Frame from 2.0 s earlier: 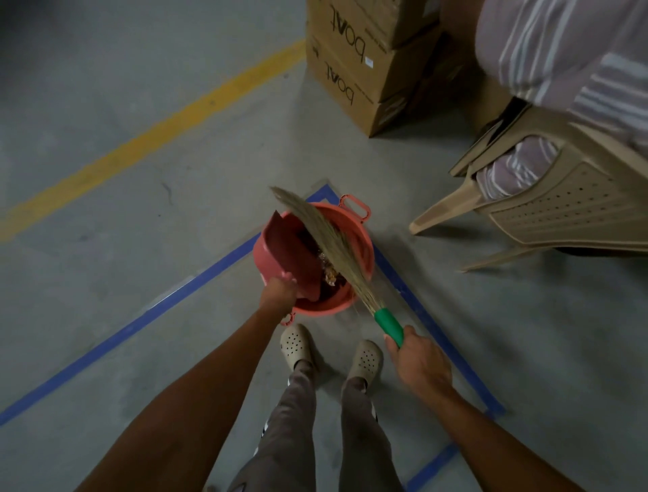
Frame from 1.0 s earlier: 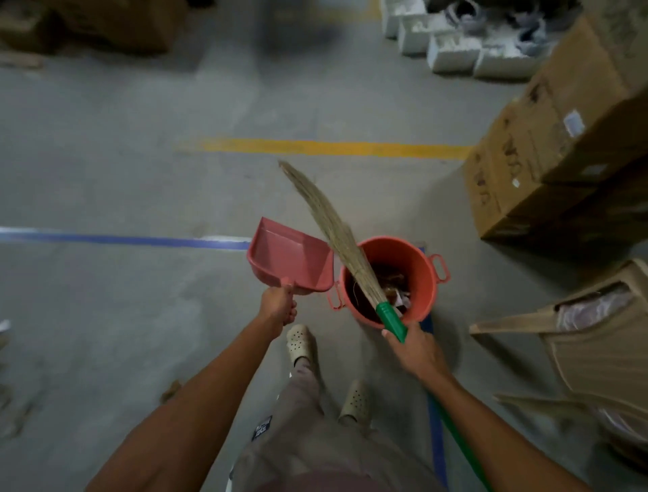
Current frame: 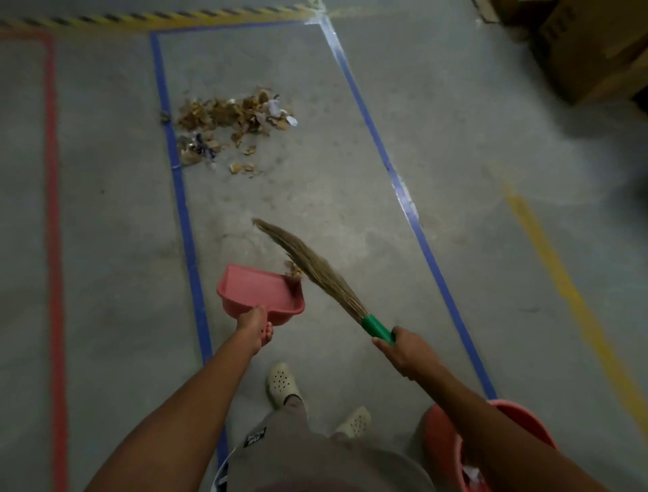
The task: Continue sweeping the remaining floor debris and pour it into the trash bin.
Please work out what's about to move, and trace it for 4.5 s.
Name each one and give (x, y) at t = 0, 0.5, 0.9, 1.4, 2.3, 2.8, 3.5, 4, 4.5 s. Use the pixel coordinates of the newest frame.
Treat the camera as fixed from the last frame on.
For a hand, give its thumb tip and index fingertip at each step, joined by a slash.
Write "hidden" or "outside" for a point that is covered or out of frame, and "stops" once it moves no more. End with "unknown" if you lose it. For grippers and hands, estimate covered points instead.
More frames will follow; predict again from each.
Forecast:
pink plastic dustpan: (260, 292) (266, 289) (305, 297) (309, 282) (276, 254) (268, 247) (261, 220) (251, 186) (232, 176)
grass broom with green handle: (342, 295) (335, 264) (352, 265) (350, 257) (310, 225) (302, 229) (293, 200) (282, 170) (268, 160)
left hand: (263, 314)/(270, 320) (277, 307)/(284, 307) (321, 305)/(329, 304) (322, 289)/(333, 292) (285, 263)/(292, 270) (276, 257)/(283, 261) (265, 229)/(273, 232) (258, 195)/(263, 198) (238, 186)/(245, 193)
right hand: (372, 338)/(388, 341) (368, 284)/(381, 289) (386, 269)/(395, 269) (374, 253)/(382, 251) (328, 229)/(336, 230) (322, 233)/(331, 234) (311, 200)/(321, 200) (302, 171)/(310, 172) (285, 165)/(294, 168)

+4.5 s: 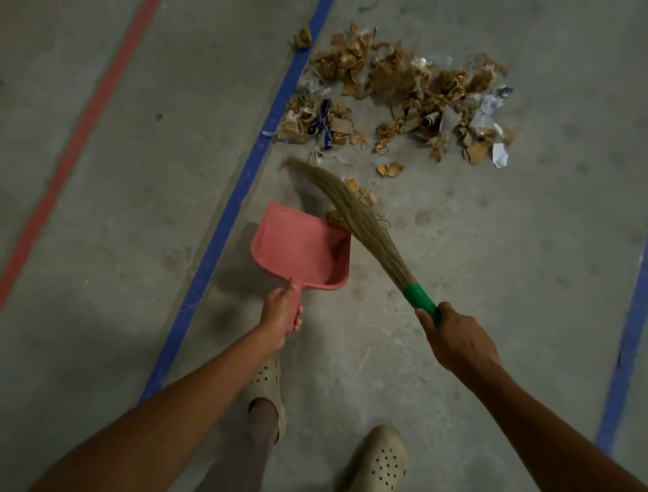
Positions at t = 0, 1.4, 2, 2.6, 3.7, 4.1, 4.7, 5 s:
pink plastic dustpan: (302, 248) (250, 258) (222, 155) (260, 116) (232, 9) (257, 10) (332, 42) (343, 60)
grass broom with green handle: (393, 264) (333, 264) (314, 164) (364, 143) (277, 48) (312, 85) (386, 118) (410, 131)
pile of cardboard and paper scraps: (400, 96) (400, 96) (400, 96) (410, 84) (391, 5) (392, 1) outside outside
left hand: (298, 277)/(302, 298) (245, 282)/(251, 298) (217, 182)/(218, 200) (251, 138)/(252, 154) (215, 27)/(209, 38) (238, 25)/(227, 31) (308, 56)/(293, 65) (316, 73)/(302, 82)
right hand: (419, 309)/(434, 321) (371, 300)/(392, 310) (334, 223)/(345, 243) (362, 173)/(362, 198) (272, 72)/(273, 93) (301, 102)/(293, 120) (375, 144)/(358, 160) (399, 167)/(384, 187)

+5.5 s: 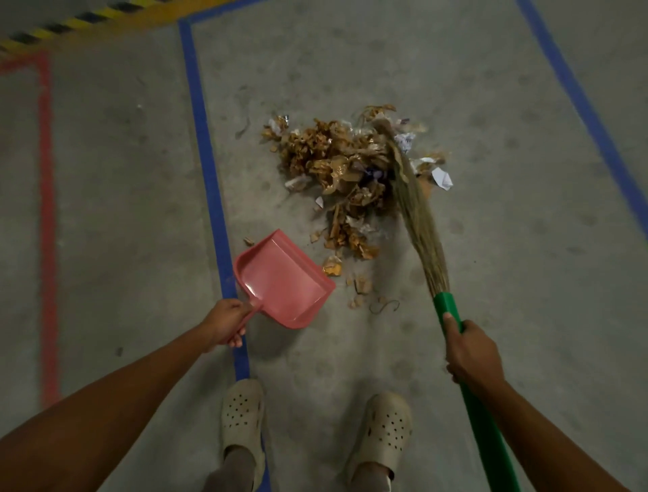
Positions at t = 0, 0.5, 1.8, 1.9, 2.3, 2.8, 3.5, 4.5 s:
pink plastic dustpan: (283, 280) (316, 247) (323, 208) (324, 197) (314, 121) hidden hidden hidden
grass broom with green handle: (436, 274) (388, 285) (400, 286) (411, 289) (512, 353) hidden hidden hidden
pile of cardboard and paper scraps: (349, 167) (347, 174) (361, 151) (367, 136) (361, 78) outside hidden hidden
left hand: (258, 300)/(245, 320) (293, 253)/(286, 272) (315, 231)/(296, 258) (313, 223)/(291, 255) (290, 186)/(256, 247) unknown
right hand: (445, 315)/(448, 339) (404, 325)/(413, 341) (444, 367)/(456, 378) (468, 390)/(479, 400) outside unknown

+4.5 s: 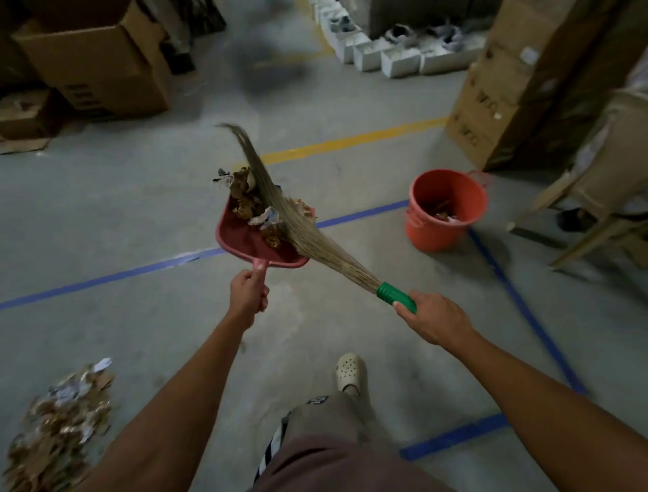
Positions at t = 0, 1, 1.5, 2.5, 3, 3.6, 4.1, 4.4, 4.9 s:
pink plastic dustpan: (260, 232) (466, 137) (485, 147) (461, 162) (393, 211) (372, 242) (328, 272) (313, 260) (300, 277)
grass broom with green handle: (339, 260) (515, 179) (530, 178) (509, 181) (457, 212) (433, 252) (389, 265) (386, 236) (347, 267)
pile of cardboard and paper scraps: (263, 208) (437, 161) (448, 181) (444, 219) (444, 219) (444, 219) (444, 219) (444, 219) hidden
left hand: (266, 261)/(259, 282) (458, 158)/(450, 167) (480, 159)/(475, 170) (459, 172)/(458, 184) (403, 223)/(404, 237) (377, 257)/(378, 265) (341, 286)/(346, 292) (326, 276)/(330, 281) (314, 290)/(320, 295)
right hand: (396, 302)/(411, 305) (552, 217)/(560, 234) (562, 207)/(570, 220) (528, 203)/(533, 215) (481, 230)/(486, 240) (440, 259)/(446, 271) (406, 274)/(412, 280) (392, 243)/(400, 249) (360, 272)/(367, 276)

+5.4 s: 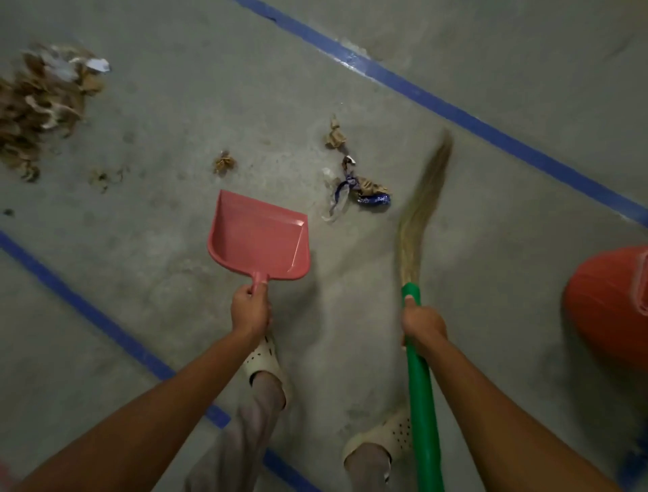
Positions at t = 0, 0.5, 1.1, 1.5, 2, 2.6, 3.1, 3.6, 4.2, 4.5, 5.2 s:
pink plastic dustpan: (260, 238) (166, 212) (125, 219) (57, 210) (30, 203) (24, 192) outside outside outside outside outside
grass broom with green handle: (410, 279) (274, 227) (216, 203) (146, 160) (146, 152) (103, 146) outside (71, 149) outside outside outside
pile of cardboard and paper scraps: (43, 101) (43, 101) (43, 101) (43, 101) (43, 101) (43, 101) outside outside outside outside outside
left hand: (263, 274)/(263, 294) (182, 257)/(185, 274) (133, 248)/(138, 269) (73, 241)/(80, 260) (51, 229)/(65, 244) (43, 213)/(53, 222) outside outside/(1, 246) outside outside outside
right hand: (410, 293)/(408, 325) (287, 263)/(304, 280) (222, 216)/(238, 242) (152, 182)/(166, 210) (156, 169)/(160, 195) (110, 154)/(117, 168) (9, 110)/(34, 125) (84, 134)/(111, 132) outside outside outside

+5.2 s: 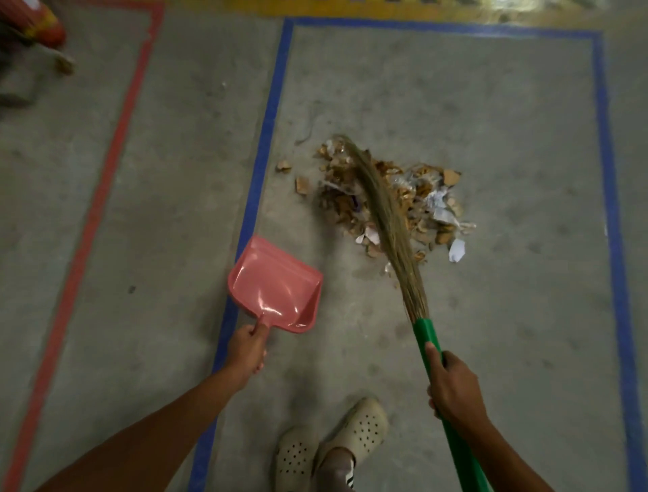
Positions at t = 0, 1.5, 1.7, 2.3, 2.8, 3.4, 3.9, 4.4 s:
pink plastic dustpan: (275, 286) (322, 192) (330, 189) (364, 169) (453, 154) outside hidden hidden
grass broom with green handle: (415, 300) (375, 209) (378, 217) (443, 206) (642, 255) hidden hidden hidden
pile of cardboard and paper scraps: (393, 201) (336, 172) (342, 173) (384, 138) (507, 86) outside hidden hidden
left hand: (268, 313)/(263, 340) (309, 196)/(303, 211) (320, 194)/(314, 209) (355, 183)/(339, 212) (431, 201)/(391, 258) (320, 107)/(265, 237) unknown
right hand: (426, 345)/(426, 370) (384, 234)/(395, 245) (384, 241)/(392, 256) (462, 255)/(470, 281) outside unknown

